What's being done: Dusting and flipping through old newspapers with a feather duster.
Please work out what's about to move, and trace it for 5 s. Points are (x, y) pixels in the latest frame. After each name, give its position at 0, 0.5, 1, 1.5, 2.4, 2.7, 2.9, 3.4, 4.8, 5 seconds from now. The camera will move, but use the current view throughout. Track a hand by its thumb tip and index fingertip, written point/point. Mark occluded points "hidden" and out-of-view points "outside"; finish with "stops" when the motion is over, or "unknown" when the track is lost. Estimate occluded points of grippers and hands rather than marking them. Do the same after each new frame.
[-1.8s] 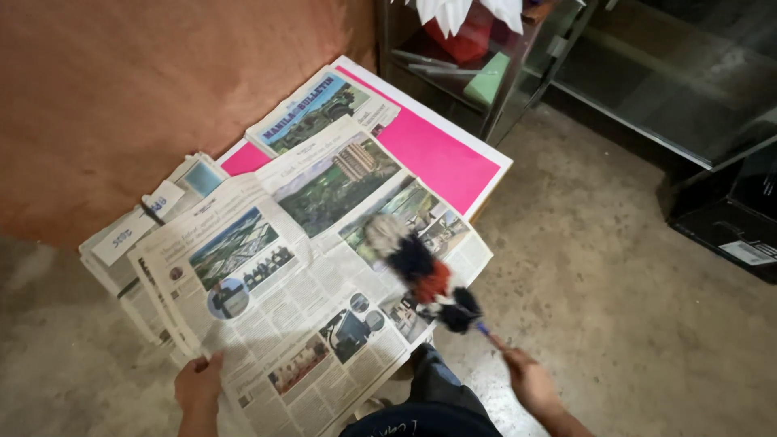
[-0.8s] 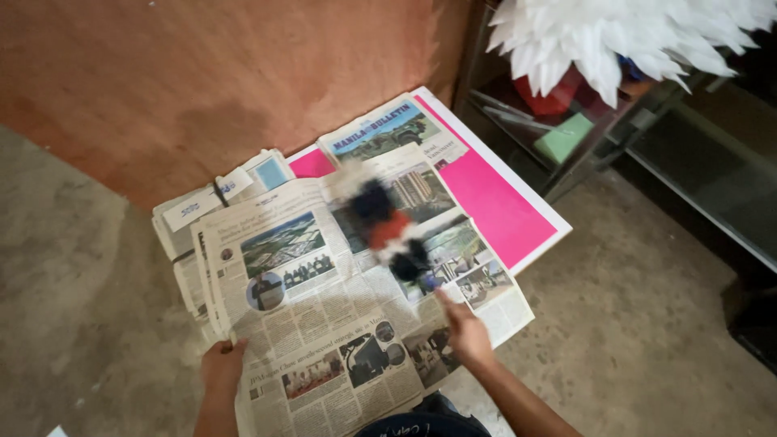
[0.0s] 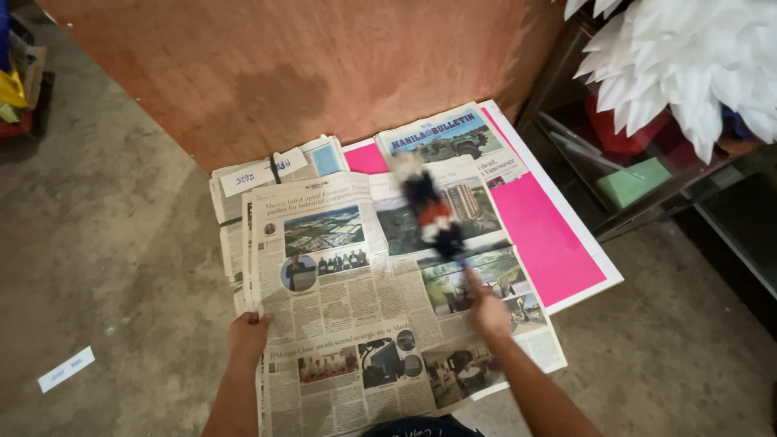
black, red and white feather duster: (433, 214) (535, 212) (536, 216) (536, 216) (536, 216) (536, 216) (536, 216) (536, 216) (347, 224) (382, 212)
Sunday Bulletin newspaper (Farewell headline): (395, 286) (395, 285) (396, 284) (397, 296) (364, 302) (376, 309) (404, 287) (400, 290) (403, 290) (406, 291)
left hand: (268, 318)/(262, 322) (268, 318)/(263, 324) (269, 318)/(254, 316) (427, 312)/(419, 302) (403, 332)/(400, 308) (341, 327)/(338, 317) (295, 346)/(295, 341) (254, 378)/(254, 383) (272, 320)/(268, 323) (271, 320)/(268, 324)
right hand: (480, 286)/(472, 269) (548, 308)/(560, 270) (547, 337)/(551, 337) (475, 342)/(478, 332) (413, 345)/(433, 357) (497, 320)/(495, 329) (551, 321)/(551, 333) (562, 327)/(563, 335) (422, 303)/(407, 277) (426, 297)/(422, 275)

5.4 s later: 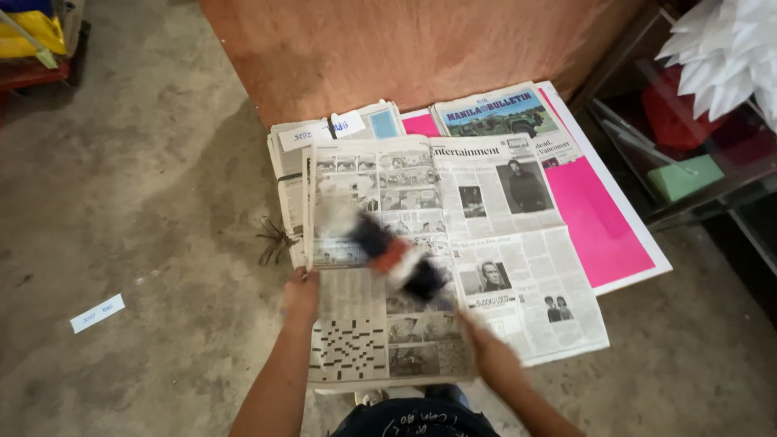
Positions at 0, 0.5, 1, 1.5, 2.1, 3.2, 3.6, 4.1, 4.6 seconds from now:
black, red and white feather duster: (388, 255) (376, 341) (458, 249) (535, 201) (549, 259) (619, 223) (608, 211) stops
Sunday Bulletin newspaper (Farewell headline): (449, 255) (452, 253) (446, 255) (443, 257) (440, 257) (440, 256) (441, 257) (450, 255) (396, 248)
left hand: (315, 273)/(307, 270) (316, 266)/(318, 264) (315, 266)/(315, 268) (312, 268)/(307, 271) (307, 269)/(307, 273) (306, 277)/(306, 277) (305, 282)/(305, 282) (312, 284)/(300, 269) (319, 274)/(325, 269)
right hand: (461, 341)/(457, 308) (470, 411)/(465, 401) (513, 354)/(513, 344) (541, 294)/(541, 291) (561, 370)/(560, 366) (629, 326)/(625, 327) (615, 313)/(637, 309) (578, 300)/(577, 297) (388, 352)/(378, 337)

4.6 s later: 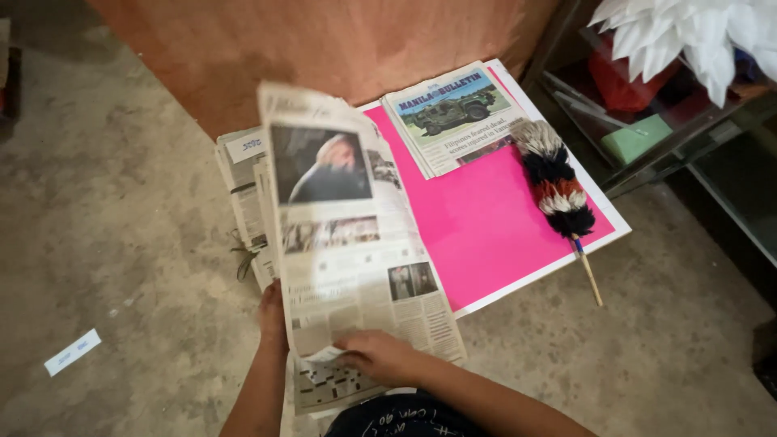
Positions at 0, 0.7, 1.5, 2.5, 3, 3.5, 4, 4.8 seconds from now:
black, red and white feather duster: (556, 189) (556, 189) (314, 233) (369, 190) (407, 250) (441, 296) (466, 277) (517, 240)
Sunday Bulletin newspaper (Farewell headline): (352, 252) (349, 264) (351, 264) (352, 265) (359, 265) (350, 264) (345, 265) (323, 103)
left hand: (279, 287)/(286, 280) (286, 268)/(266, 276) (288, 269)/(280, 275) (282, 270)/(283, 271) (282, 274)/(288, 274) (283, 270)/(287, 269) (299, 271)/(288, 262) (311, 207)/(343, 192)
right hand: (344, 362)/(335, 347) (568, 273)/(601, 264) (400, 295)/(378, 274) (422, 278)/(408, 257) (461, 344)/(455, 316) (506, 397)/(495, 375) unknown

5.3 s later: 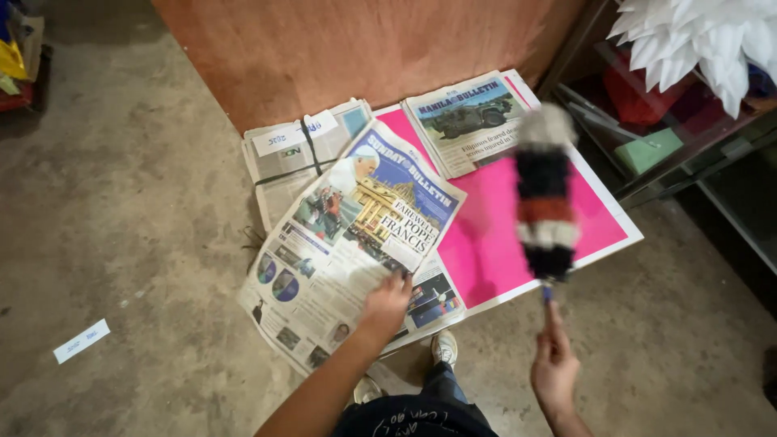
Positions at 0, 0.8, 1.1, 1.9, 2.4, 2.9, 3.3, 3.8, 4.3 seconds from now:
black, red and white feather duster: (545, 210) (428, 196) (328, 282) (557, 233) (520, 206) (529, 206) stops
Sunday Bulletin newspaper (Farewell headline): (352, 243) (346, 266) (350, 259) (354, 270) (344, 266) (352, 217) (387, 114) (389, 233) (446, 172)
left hand: (399, 296)/(406, 274) (261, 334)/(259, 336) (258, 335)/(253, 336) (309, 241)/(292, 214) (315, 209)/(310, 205) (304, 153)/(303, 136) (284, 149)/(252, 156) (329, 274)/(303, 280) (384, 212)/(381, 210)
right hand: (542, 337)/(552, 308) (473, 278)/(471, 264) (422, 332)/(406, 309) (556, 327)/(560, 302) (483, 275)/(499, 261) (451, 212)/(452, 203) (482, 158)/(527, 118) (459, 258)/(470, 252) (513, 182)/(516, 173)

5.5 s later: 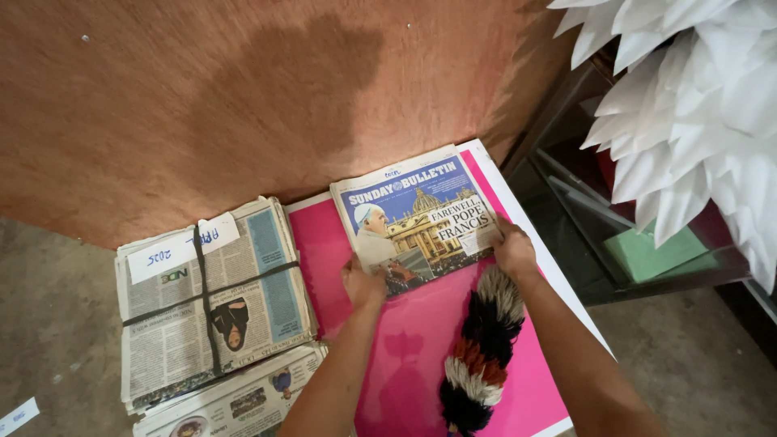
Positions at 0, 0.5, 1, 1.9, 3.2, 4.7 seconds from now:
Manila Bulletin newspaper (world leaders headline): (231, 407) (231, 407) (231, 407) (231, 407) outside (317, 401)
left hand: (382, 267)/(357, 253) (266, 376)/(252, 357) outside outside outside (257, 407)/(231, 383)
right hand: (490, 238)/(498, 216) outside unknown

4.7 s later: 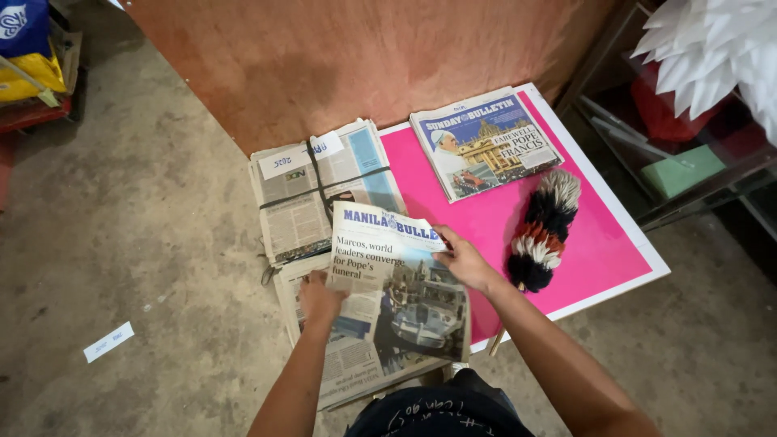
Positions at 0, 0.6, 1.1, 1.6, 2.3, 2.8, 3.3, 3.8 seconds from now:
black, red and white feather duster: (541, 235) (541, 235) (541, 235) (541, 235) (541, 235) (541, 235) (355, 251) (456, 234)
Manila Bulletin newspaper (world leaders headline): (401, 284) (408, 284) (409, 290) (403, 289) (373, 244) (388, 284) stops
left hand: (347, 295)/(324, 277) (338, 289)/(335, 290) (339, 290)/(344, 292) (334, 297)/(333, 293) (302, 252)/(297, 251) (335, 281)/(316, 280) (316, 280)/(315, 272) (318, 281)/(317, 274)
right hand: (433, 258)/(427, 230) (434, 254)/(441, 222) (429, 260)/(437, 225) (446, 250)/(479, 218) (423, 218)/(429, 211) (512, 287)/(541, 287) (417, 303)/(410, 288) (451, 319)/(454, 298)

